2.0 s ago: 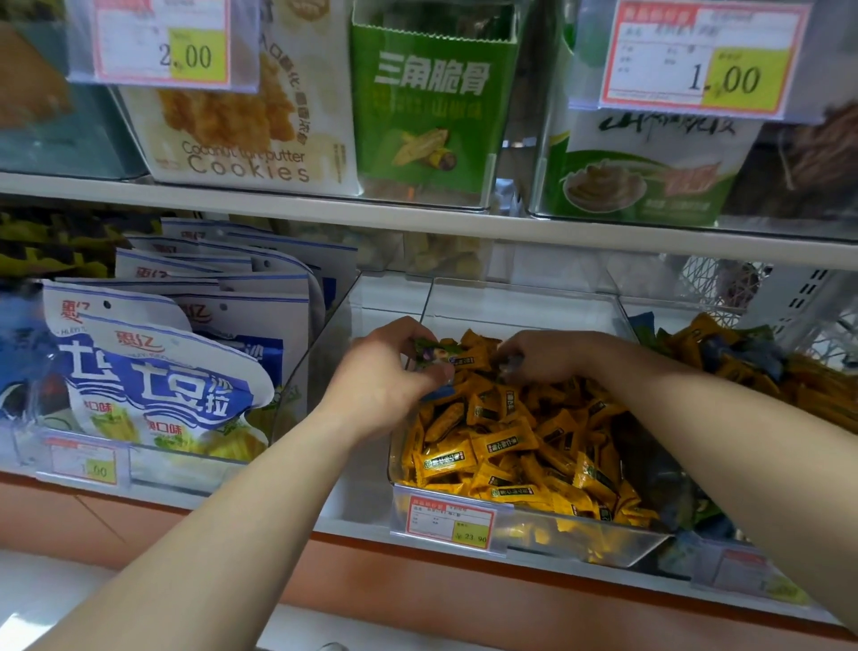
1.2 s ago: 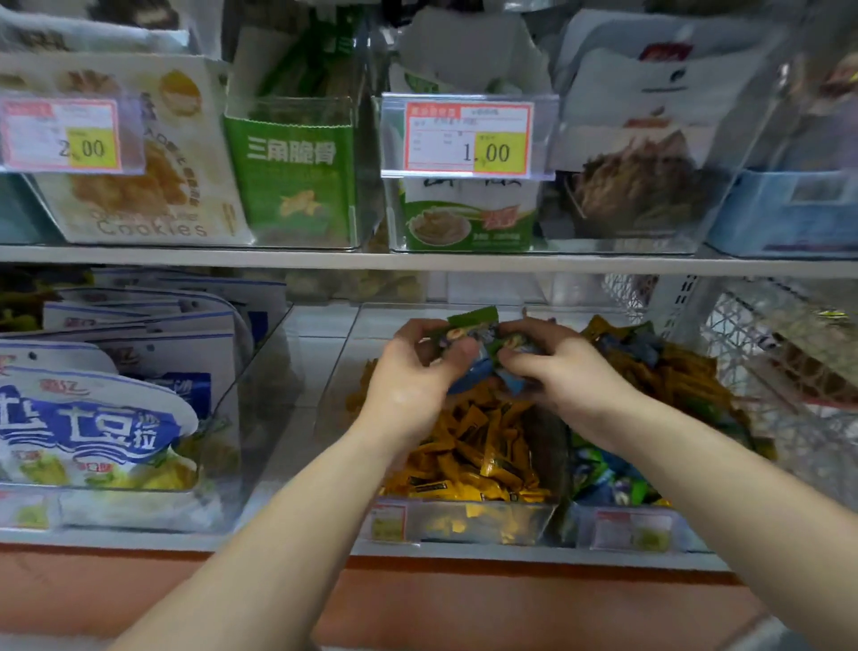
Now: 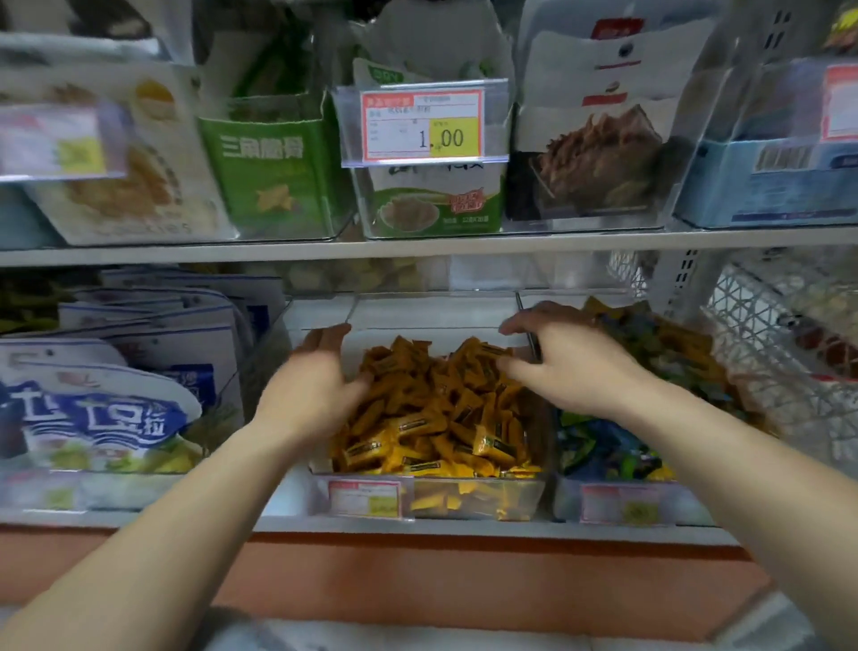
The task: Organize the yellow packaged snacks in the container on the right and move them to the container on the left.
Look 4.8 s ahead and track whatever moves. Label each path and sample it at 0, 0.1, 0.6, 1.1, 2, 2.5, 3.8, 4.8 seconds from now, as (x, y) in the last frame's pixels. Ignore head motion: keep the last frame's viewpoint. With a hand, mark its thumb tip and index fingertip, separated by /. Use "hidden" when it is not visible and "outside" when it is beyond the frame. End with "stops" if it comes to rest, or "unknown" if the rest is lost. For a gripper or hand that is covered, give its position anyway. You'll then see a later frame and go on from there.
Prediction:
bunch of blue snack packets: hidden hidden hidden hidden (343, 355) (314, 358) (288, 345) (420, 340)
pile of yellow wrapped snacks: (432, 419) (432, 419) (438, 432) (450, 436) stops
left hand: (372, 374)/(352, 341) (353, 387)/(343, 353) (330, 389)/(333, 346) (334, 395)/(334, 379) (342, 354)/(337, 335) (320, 354)/(315, 340) (304, 343)/(292, 318) (414, 332)/(398, 318)
right hand: (494, 358)/(497, 326) (430, 372)/(428, 346) (389, 405)/(389, 383) (378, 384)/(369, 373) (365, 332)/(359, 328) (377, 427)/(363, 409) (374, 332)/(367, 338) (460, 337)/(441, 338)

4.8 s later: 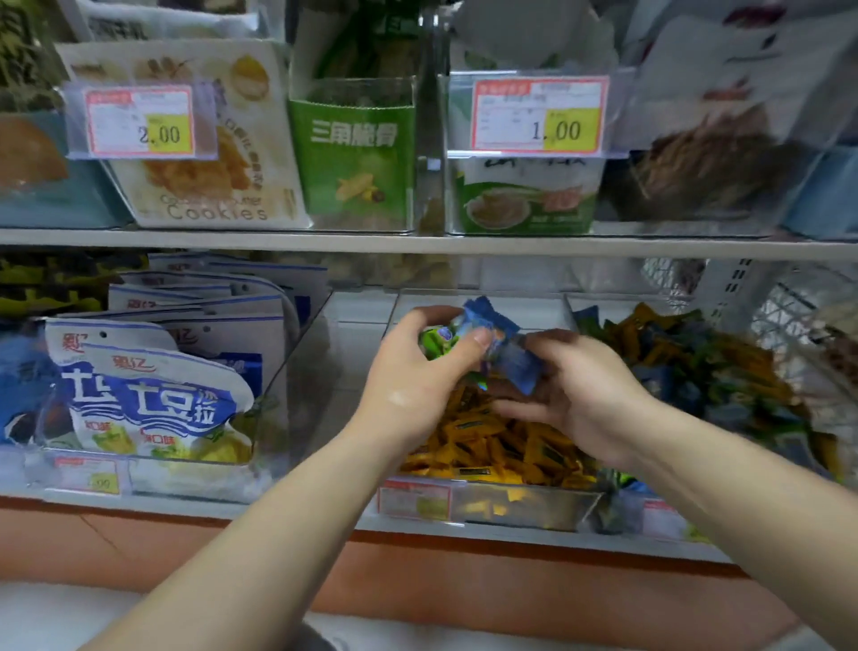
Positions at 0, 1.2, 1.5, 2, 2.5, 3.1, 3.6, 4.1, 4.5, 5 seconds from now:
bunch of blue snack packets: (483, 341) (701, 340) stops
small blue and green snack packet: hidden hidden hidden hidden hidden hidden (552, 354) (669, 348) hidden hidden
pile of yellow wrapped snacks: (496, 446) (504, 427) (501, 430) (478, 421) (504, 427) (514, 430) (514, 430) (514, 430) (505, 429) (495, 427)
left hand: (483, 333)/(465, 317) (548, 391)/(530, 348) (570, 391)/(553, 346) (464, 383)/(457, 379) (512, 355)/(508, 350) (525, 370)/(526, 357) (547, 341)/(542, 338) (524, 391)/(517, 365) (588, 411)/(572, 381) (503, 388)/(507, 368)
right hand: (524, 339)/(503, 340) (572, 362)/(572, 317) (569, 378)/(569, 321) (570, 378)/(568, 323) (570, 378)/(568, 322) (572, 377)/(569, 323) (561, 354)/(552, 323) (654, 357)/(648, 340) (628, 347)/(667, 326) (581, 401)/(553, 347)

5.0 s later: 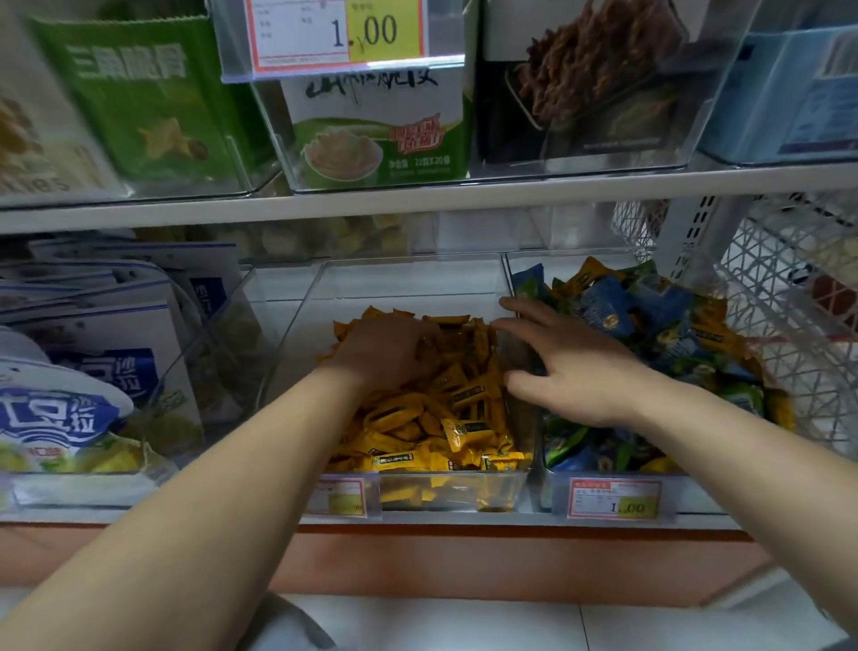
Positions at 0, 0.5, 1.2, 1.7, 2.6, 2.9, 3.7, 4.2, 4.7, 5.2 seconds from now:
small blue and green snack packet: hidden hidden (471, 326) (588, 312) hidden hidden hidden hidden hidden hidden
small green and blue snack packet: hidden hidden hidden hidden hidden hidden hidden (466, 426) (481, 332) (604, 322)
pile of yellow wrapped snacks: (429, 405) (429, 406) (427, 409) (427, 409) (420, 402) (407, 392) (411, 398) (403, 430) stops
left hand: (440, 362)/(446, 340) (467, 348)/(461, 340) (444, 302)/(455, 304) (453, 354)/(459, 348) (429, 356)/(421, 333) (495, 427)/(493, 395) (485, 419)/(488, 404) (471, 440)/(475, 406) (472, 341)/(486, 328) (504, 416)/(501, 357)
right hand: (503, 376)/(482, 315) (504, 374)/(508, 295) (493, 372)/(507, 294) (580, 315)/(566, 282) (500, 398)/(477, 331) (502, 400)/(477, 335) (503, 402)/(476, 352) (502, 402)/(473, 353) (489, 342)/(484, 302) (588, 334)/(597, 311)

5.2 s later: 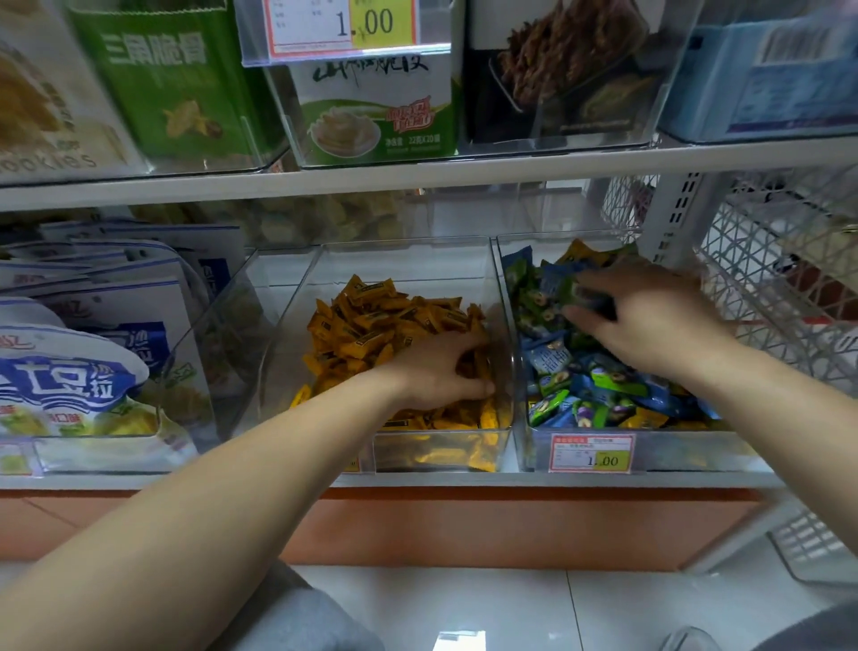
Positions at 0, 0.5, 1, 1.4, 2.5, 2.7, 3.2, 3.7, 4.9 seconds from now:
small green and blue snack packet: hidden hidden hidden hidden hidden hidden hidden (392, 332) (546, 296)
pile of yellow wrapped snacks: (395, 356) (397, 357) (378, 368) (371, 359) (388, 365) (401, 367) (400, 355) (402, 370) (418, 359)
left hand: (494, 385)/(491, 333) (440, 383)/(444, 369) (360, 325)/(365, 297) (277, 373)/(274, 338) (284, 379)/(287, 331) (284, 379)/(289, 329) (287, 380)/(290, 335) (294, 365)/(288, 332) (408, 365)/(421, 329)
right hand: (570, 306)/(579, 286) (557, 358)/(565, 292) (438, 351)/(430, 312) (300, 413)/(293, 377) (354, 426)/(334, 401) (378, 371)/(374, 343) (342, 441)/(323, 417) (354, 346)/(369, 322) (539, 302)/(535, 287)

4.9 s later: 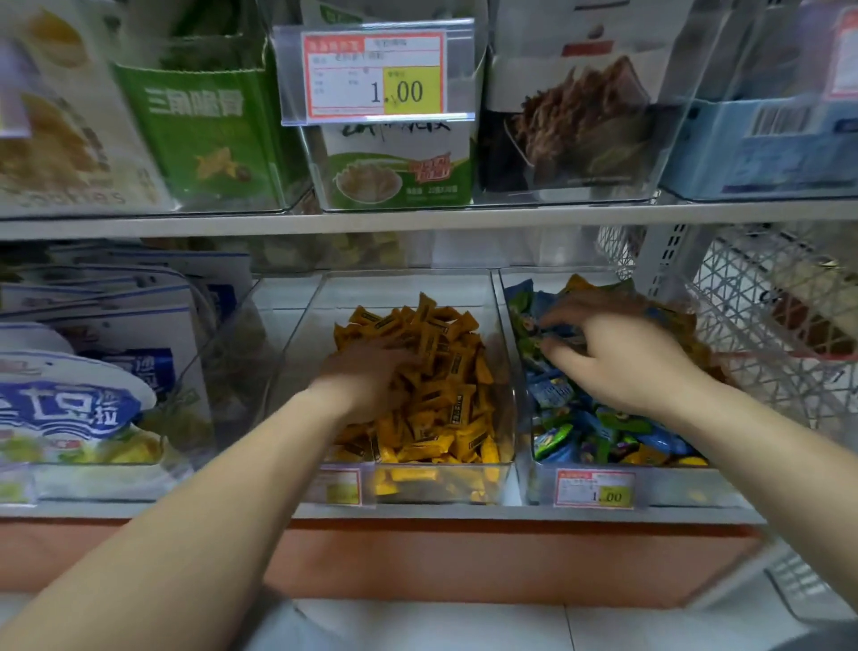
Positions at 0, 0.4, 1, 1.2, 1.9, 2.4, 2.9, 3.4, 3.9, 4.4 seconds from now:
pile of yellow wrapped snacks: (422, 389) (411, 381) (412, 398) (410, 380) (415, 393) (420, 409) (403, 407) (417, 410) (406, 405) (401, 404)
left hand: (412, 394)/(425, 358) (472, 445)/(476, 401) (397, 394)/(397, 364) (463, 450)/(464, 427) (407, 361)/(408, 345) (463, 368)/(442, 337) (431, 345)/(415, 320) (420, 363)/(390, 345) (400, 287)/(419, 327) (326, 343)/(319, 309)
right hand: (544, 338)/(538, 322) (473, 374)/(464, 331) (486, 374)/(474, 375) (485, 374)/(473, 376) (484, 377)/(468, 362) (481, 370)/(481, 308) (482, 372)/(470, 315) (481, 373)/(469, 329) (481, 375)/(467, 332) (452, 364)/(441, 326)

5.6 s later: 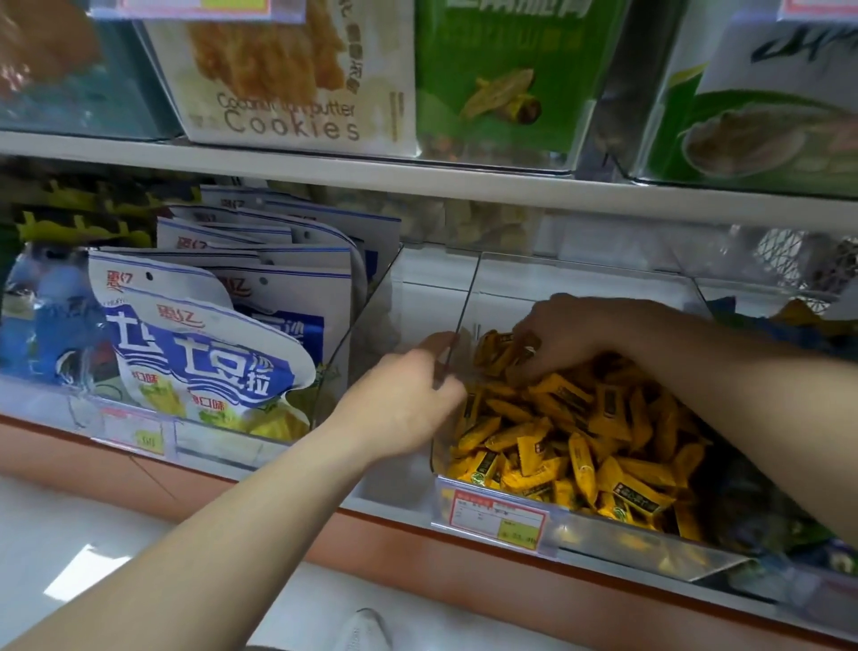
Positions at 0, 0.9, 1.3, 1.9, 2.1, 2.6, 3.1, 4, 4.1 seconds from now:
pile of yellow wrapped snacks: (570, 436) (566, 431) (560, 433) (573, 431) (564, 428) (552, 422) (567, 432) (545, 425) (544, 424)
left hand: (461, 375)/(451, 369) (469, 376)/(471, 359) (468, 375)/(467, 344) (469, 370)/(473, 352) (466, 374)/(473, 364) (462, 370)/(463, 364) (464, 372)/(472, 373) (462, 372)/(462, 358) (465, 370)/(462, 357)
right hand: (507, 376)/(514, 345) (558, 356)/(598, 337) (524, 380)/(562, 339) (585, 329)/(595, 315) (568, 367)/(589, 377) (515, 355)/(525, 341) (575, 298)/(556, 330) (477, 398)/(511, 361) (479, 391)/(502, 363)

